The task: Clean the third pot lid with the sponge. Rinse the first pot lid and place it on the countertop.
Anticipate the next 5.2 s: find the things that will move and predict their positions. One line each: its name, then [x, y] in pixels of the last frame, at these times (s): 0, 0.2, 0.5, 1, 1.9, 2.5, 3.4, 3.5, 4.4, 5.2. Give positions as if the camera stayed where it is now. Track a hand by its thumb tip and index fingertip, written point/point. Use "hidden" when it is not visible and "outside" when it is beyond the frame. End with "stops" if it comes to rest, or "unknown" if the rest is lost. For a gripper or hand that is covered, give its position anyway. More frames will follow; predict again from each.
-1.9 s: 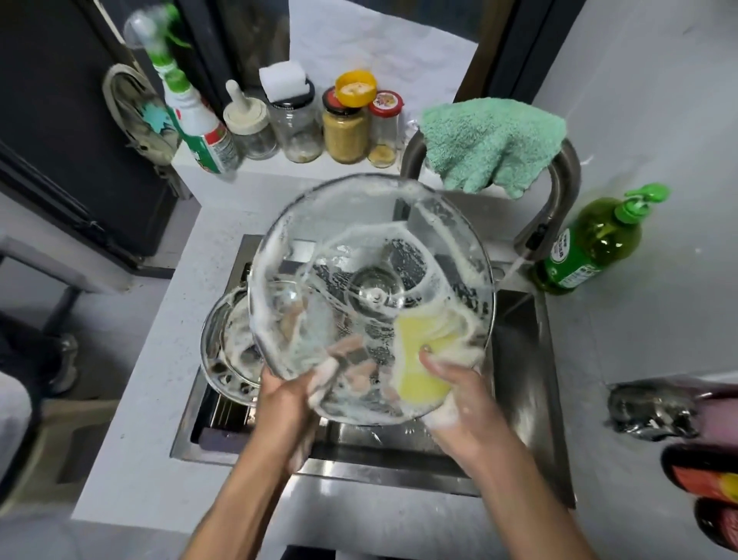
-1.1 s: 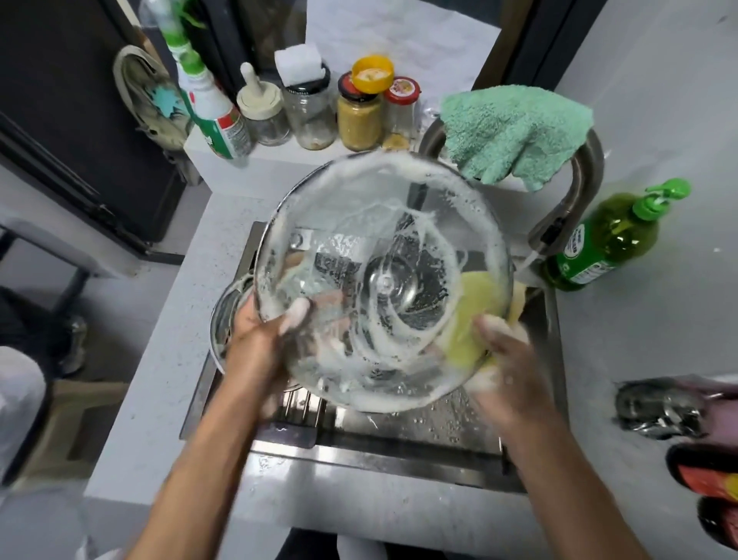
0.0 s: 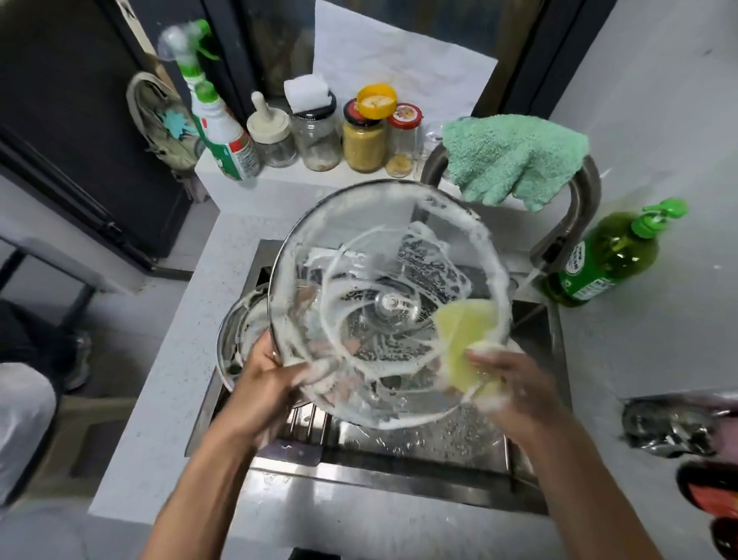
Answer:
glass pot lid with black knob: [390, 304] [396, 301] [397, 322] [419, 361] [418, 354] [416, 353] [451, 394] [435, 396] [437, 383] [435, 376]
yellow and green sponge: [467, 342] [451, 348] [502, 313] [424, 299] [374, 365] [429, 384] [564, 388] [544, 398] [511, 396] [511, 396]
steel gooseneck faucet: [585, 193] [585, 193] [585, 193] [585, 193] [585, 193] [585, 193] [585, 193] [585, 193] [514, 246] [516, 240]
left hand: [337, 366]/[324, 320] [349, 367]/[338, 336] [366, 392]/[357, 360] [380, 411]/[366, 355] [352, 381]/[335, 345] [360, 376]/[350, 345] [393, 411]/[393, 372] [388, 412]/[384, 372] [394, 393]/[385, 368] [391, 387]/[385, 367]
right hand: [456, 358]/[437, 336] [447, 361]/[435, 349] [474, 319]/[483, 305] [435, 352]/[430, 331] [401, 430]/[382, 383] [443, 427]/[436, 381] [551, 400]/[574, 395] [539, 403]/[560, 399] [510, 340]/[497, 300] [456, 340]/[467, 333]

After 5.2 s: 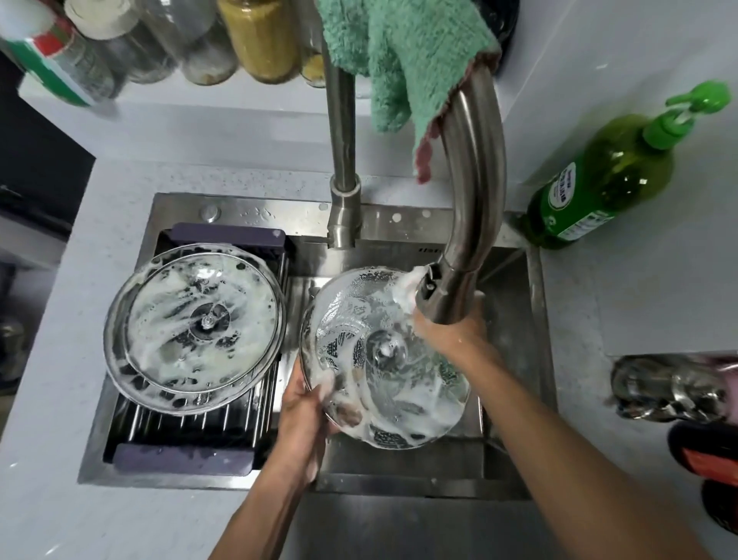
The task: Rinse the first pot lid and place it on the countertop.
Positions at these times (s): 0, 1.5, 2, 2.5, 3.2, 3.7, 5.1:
glass pot lid with black knob: [386, 356] [425, 341] [389, 347] [384, 356] [423, 360] [421, 355] [416, 384]
left hand: [329, 377]/[324, 349] [375, 345]/[352, 337] [367, 417]/[347, 346] [355, 416]/[333, 340] [404, 334]/[381, 294] [435, 333]/[418, 296] [351, 440]/[355, 394]
right hand: [411, 307]/[428, 296] [479, 365]/[478, 344] [390, 332]/[393, 298] [392, 338]/[406, 308] [475, 374]/[468, 350] [473, 375]/[472, 355] [442, 360]/[407, 365]

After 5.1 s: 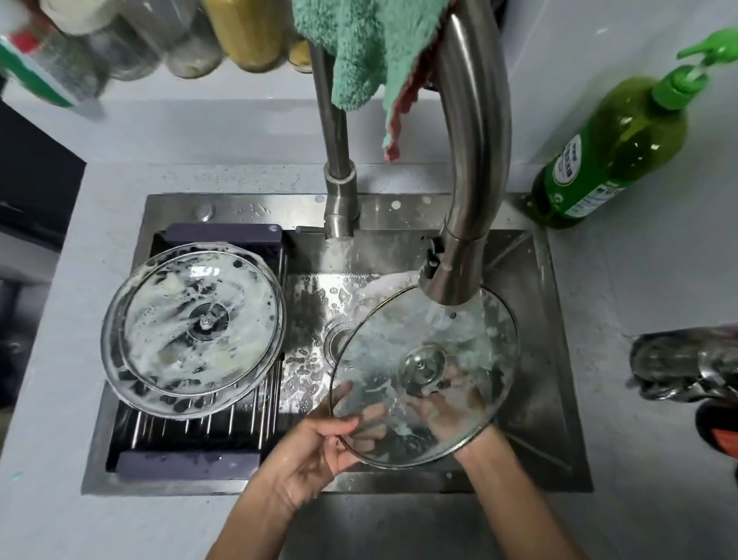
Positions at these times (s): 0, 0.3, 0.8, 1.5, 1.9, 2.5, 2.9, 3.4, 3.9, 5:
glass pot lid with black knob: [424, 374] [374, 345] [431, 342] [410, 350] [413, 377] [435, 339] [405, 335] [398, 353] [397, 355] [416, 349]
left hand: [359, 436]/[361, 389] [395, 418]/[410, 415] [352, 334]/[374, 349] [399, 379]/[397, 349] [376, 479]/[430, 435] [362, 376]/[355, 324] [374, 407]/[349, 322] [368, 426]/[344, 341] [364, 428]/[346, 342] [476, 357]/[477, 307]
right hand: [450, 348]/[414, 355] [398, 334]/[402, 320] [414, 339]/[426, 327] [428, 367]/[434, 349] [486, 348]/[453, 333] [512, 331]/[498, 308] [460, 319]/[475, 284] [357, 327]/[365, 280] [366, 342]/[364, 300] [494, 362]/[483, 340]

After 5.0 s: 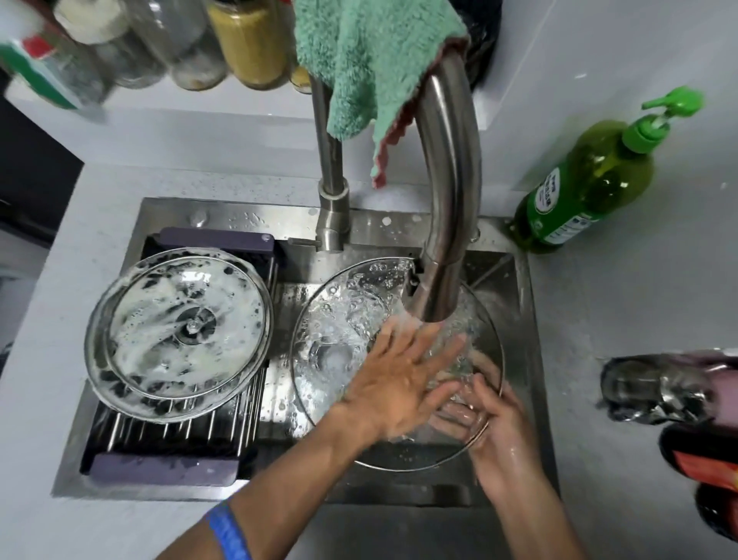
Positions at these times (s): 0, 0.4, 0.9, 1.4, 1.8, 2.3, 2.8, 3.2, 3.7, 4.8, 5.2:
glass pot lid with black knob: [398, 363] [435, 354] [397, 326] [356, 346] [376, 363] [400, 359] [418, 395] [381, 360] [415, 362] [431, 359] [397, 362]
left hand: [454, 373]/[457, 325] [426, 345]/[404, 303] [364, 382]/[351, 340] [313, 399]/[305, 334] [330, 416]/[338, 357] [345, 394]/[344, 348] [366, 446]/[372, 405] [331, 380]/[348, 373] [347, 377]/[362, 375] [369, 343]/[377, 354] [373, 411]/[403, 390]
right hand: [471, 378]/[462, 357] [495, 384]/[493, 361] [428, 383]/[432, 353] [415, 373]/[405, 359] [434, 383]/[423, 365] [474, 367]/[449, 349] [429, 371]/[403, 372] [403, 360]/[417, 356] [398, 347]/[414, 332] [404, 358]/[426, 339] [469, 316]/[437, 328]

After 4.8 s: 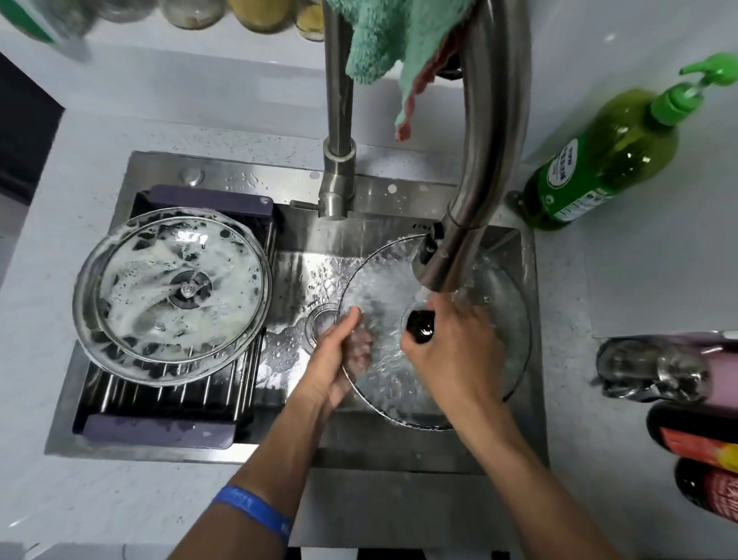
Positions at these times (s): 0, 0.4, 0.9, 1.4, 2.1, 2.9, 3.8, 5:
glass pot lid with black knob: [434, 331] [400, 334] [414, 329] [404, 320] [380, 345] [413, 337] [382, 323] [418, 360]
left hand: [371, 314]/[378, 326] [374, 381]/[405, 361] [337, 402]/[350, 324] [374, 386]/[354, 300] [334, 382]/[337, 319] [452, 330]/[440, 288] [336, 374]/[340, 304] [360, 401]/[371, 356]
right hand: [406, 330]/[430, 311] [476, 290]/[441, 301] [484, 341]/[494, 306] [396, 325]/[419, 281] [433, 324]/[436, 316] [469, 358]/[469, 335] [448, 336]/[435, 330] [430, 352]/[395, 348]

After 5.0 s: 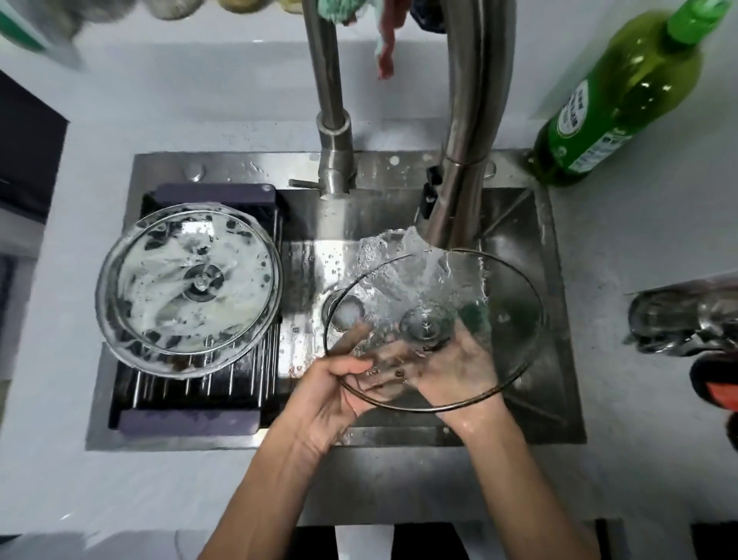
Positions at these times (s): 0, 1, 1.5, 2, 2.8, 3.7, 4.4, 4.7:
glass pot lid with black knob: [435, 329] [432, 307] [415, 280] [397, 337] [401, 273] [438, 284] [400, 271] [389, 291]
left hand: [377, 374]/[386, 331] [360, 304]/[385, 320] [391, 291]/[398, 275] [372, 385]/[430, 360] [349, 326]/[356, 272] [460, 262]/[450, 215] [337, 305]/[346, 257] [339, 340]/[331, 276]
right hand: [447, 320]/[410, 321] [419, 294]/[451, 271] [430, 275]/[452, 267] [456, 341]/[453, 323] [478, 277]/[463, 271] [475, 334]/[470, 314] [469, 292]/[459, 277] [462, 293]/[449, 290]

